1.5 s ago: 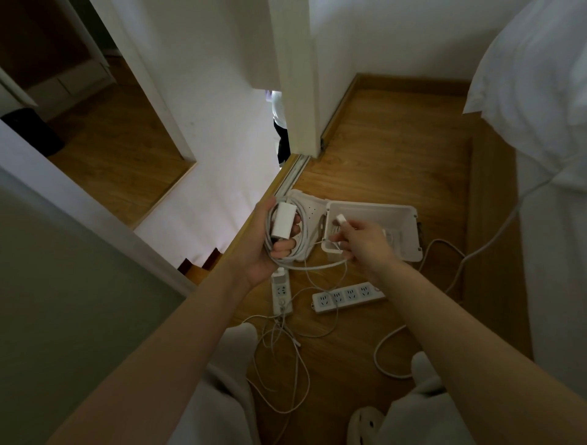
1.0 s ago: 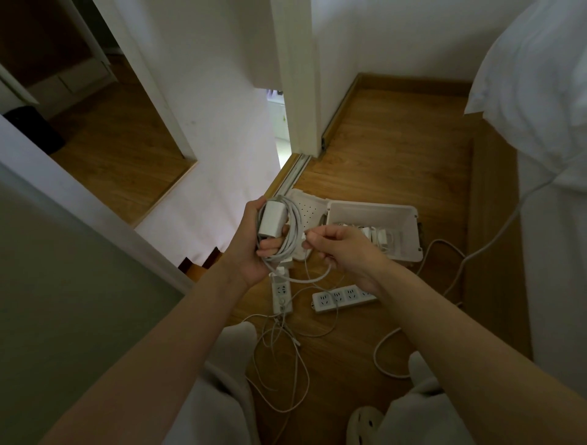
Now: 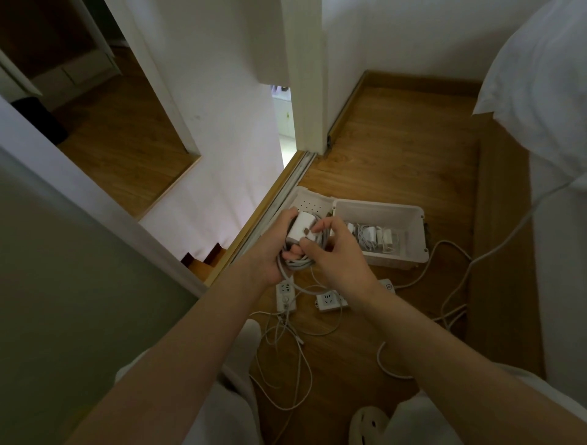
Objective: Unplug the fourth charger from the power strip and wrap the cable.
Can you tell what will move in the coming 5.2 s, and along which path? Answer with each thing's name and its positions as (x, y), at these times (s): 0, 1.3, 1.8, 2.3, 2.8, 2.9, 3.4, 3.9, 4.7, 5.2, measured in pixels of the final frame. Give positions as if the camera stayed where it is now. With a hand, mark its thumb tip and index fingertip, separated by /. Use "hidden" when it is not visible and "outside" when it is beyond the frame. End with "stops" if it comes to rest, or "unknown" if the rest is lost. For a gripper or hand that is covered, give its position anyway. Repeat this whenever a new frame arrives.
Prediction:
white charger with grey-white cable: (302, 231) (287, 230) (296, 223) (313, 235) (310, 233) (306, 234) (318, 239) (309, 230) (294, 231) (309, 226)
left hand: (303, 210)/(314, 233) (280, 208)/(295, 224) (293, 196)/(314, 216) (308, 211)/(325, 237) (308, 214)/(320, 235) (307, 216)/(319, 237) (320, 215)/(328, 240) (310, 207)/(321, 228) (295, 210)/(303, 227) (317, 208)/(324, 218)
right hand: (300, 237)/(307, 228) (322, 212)/(305, 209) (329, 238)/(319, 233) (331, 238)/(324, 230) (307, 241)/(320, 221) (306, 241)/(316, 222) (315, 260)/(329, 239) (318, 233)/(321, 221) (297, 246)/(299, 244) (354, 207)/(349, 206)

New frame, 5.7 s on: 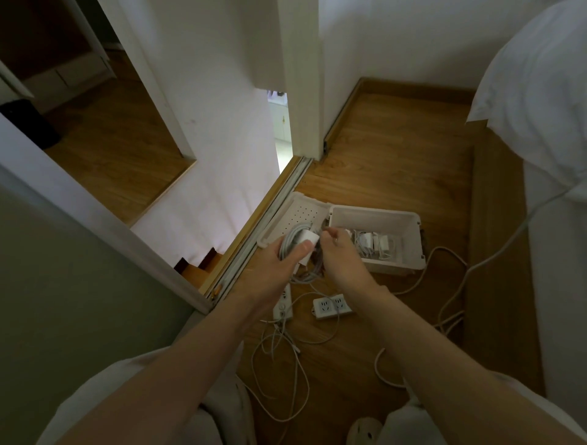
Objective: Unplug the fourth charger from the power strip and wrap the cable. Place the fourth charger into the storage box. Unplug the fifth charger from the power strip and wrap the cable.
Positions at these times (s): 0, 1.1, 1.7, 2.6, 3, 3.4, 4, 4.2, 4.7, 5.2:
white charger with grey-white cable: (305, 248) (375, 254) (400, 240) stops
left hand: (313, 242)/(317, 236) (357, 256)/(355, 251) (362, 260)/(369, 252) (367, 258)/(372, 258) (366, 258)/(370, 258) (329, 244)/(335, 237) (275, 278)/(275, 269) (282, 277)/(282, 263) (271, 273)/(280, 259) (279, 270)/(279, 262)
right hand: (324, 230)/(322, 226) (387, 241)/(383, 249) (410, 231)/(412, 232) (403, 246)/(396, 235) (402, 247)/(396, 234) (357, 243)/(349, 237) (282, 265)/(276, 257) (278, 269)/(272, 260) (279, 272)/(274, 263) (279, 271)/(277, 264)

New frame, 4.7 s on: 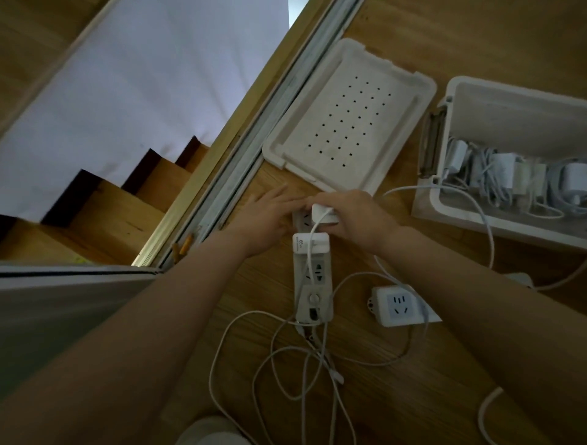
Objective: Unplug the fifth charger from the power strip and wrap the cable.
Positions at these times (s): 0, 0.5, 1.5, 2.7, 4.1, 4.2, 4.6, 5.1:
large white charger with white cable: (326, 214) (325, 214) (372, 179) hidden hidden hidden hidden hidden
left hand: (293, 223)/(312, 194) (310, 219)/(308, 198) (367, 130)/(384, 192) unknown
right hand: (313, 227)/(303, 206) (311, 225)/(306, 207) (396, 182)/(360, 153) unknown

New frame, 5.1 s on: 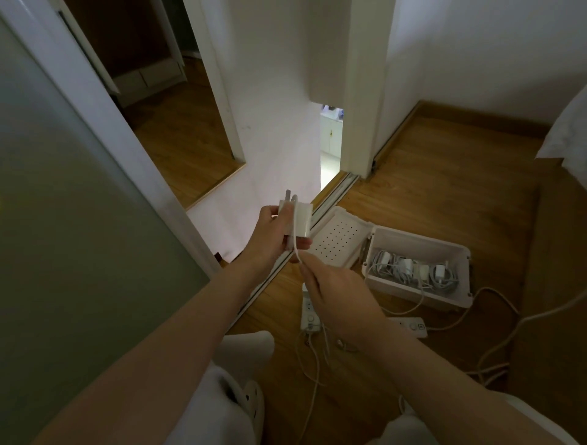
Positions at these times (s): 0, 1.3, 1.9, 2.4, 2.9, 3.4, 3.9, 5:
large white charger with white cable: (297, 219) (282, 230) (294, 213) (309, 254) (304, 255) (314, 279) (316, 241) (302, 226)
left hand: (290, 200)/(289, 207) (293, 224)/(281, 222) (288, 199)/(308, 210) (317, 229)/(316, 237) (317, 239)/(302, 234) (314, 247)/(315, 258) (303, 198)/(320, 206) (290, 212)/(284, 211)
right hand: (297, 262)/(288, 256) (306, 257)/(298, 260) (302, 273)/(289, 274) (340, 240)/(334, 250) (332, 244)/(329, 241) (315, 261)/(316, 256) (328, 236)/(331, 243) (346, 225)/(326, 223)

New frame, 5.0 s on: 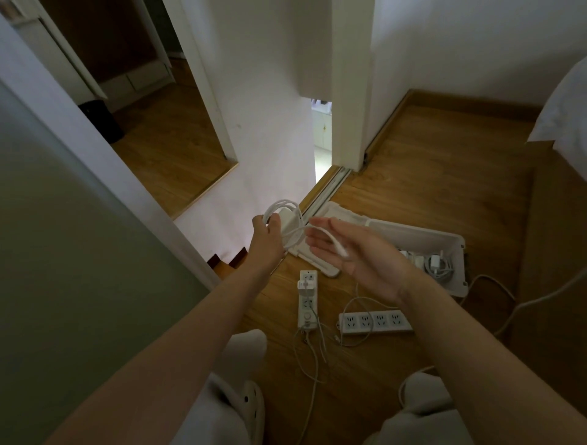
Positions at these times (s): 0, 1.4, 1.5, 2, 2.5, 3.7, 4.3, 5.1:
large white charger with white cable: (286, 226) (325, 228) (324, 230) (326, 238) (327, 227) (325, 219) (338, 232) (332, 238)
left hand: (275, 211)/(269, 210) (312, 215)/(326, 217) (313, 218)/(324, 221) (320, 224)/(321, 230) (323, 231)/(315, 237) (310, 204)/(319, 205) (324, 222)/(331, 221) (330, 225)/(329, 232)
right hand: (328, 223)/(307, 222) (336, 242)/(329, 244) (339, 240)/(333, 245) (328, 232)/(331, 232) (337, 219)/(336, 220) (353, 236)/(342, 235) (364, 223)/(359, 213) (354, 213)/(351, 217)

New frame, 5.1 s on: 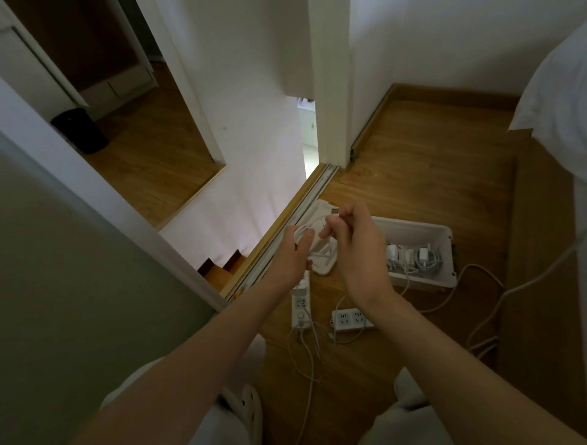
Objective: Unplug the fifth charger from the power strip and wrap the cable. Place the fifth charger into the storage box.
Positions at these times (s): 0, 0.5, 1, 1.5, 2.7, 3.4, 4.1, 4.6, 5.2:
large white charger with white cable: (314, 238) (296, 219) (312, 212) (318, 218) (319, 235) (333, 236) (325, 232) (352, 263) (373, 233)
left hand: (312, 225)/(313, 231) (285, 207)/(290, 207) (301, 204)/(307, 194) (303, 205)/(312, 197) (318, 228)/(315, 220) (337, 242)/(332, 217) (313, 224)/(319, 235) (347, 269)/(343, 259) (355, 267)/(355, 248)
right hand: (332, 212)/(330, 215) (327, 204)/(327, 206) (349, 233)/(348, 225) (335, 240)/(325, 234) (329, 231)/(333, 228) (360, 218)/(346, 223) (317, 222)/(322, 224) (346, 261)/(355, 254) (367, 236)/(374, 227)

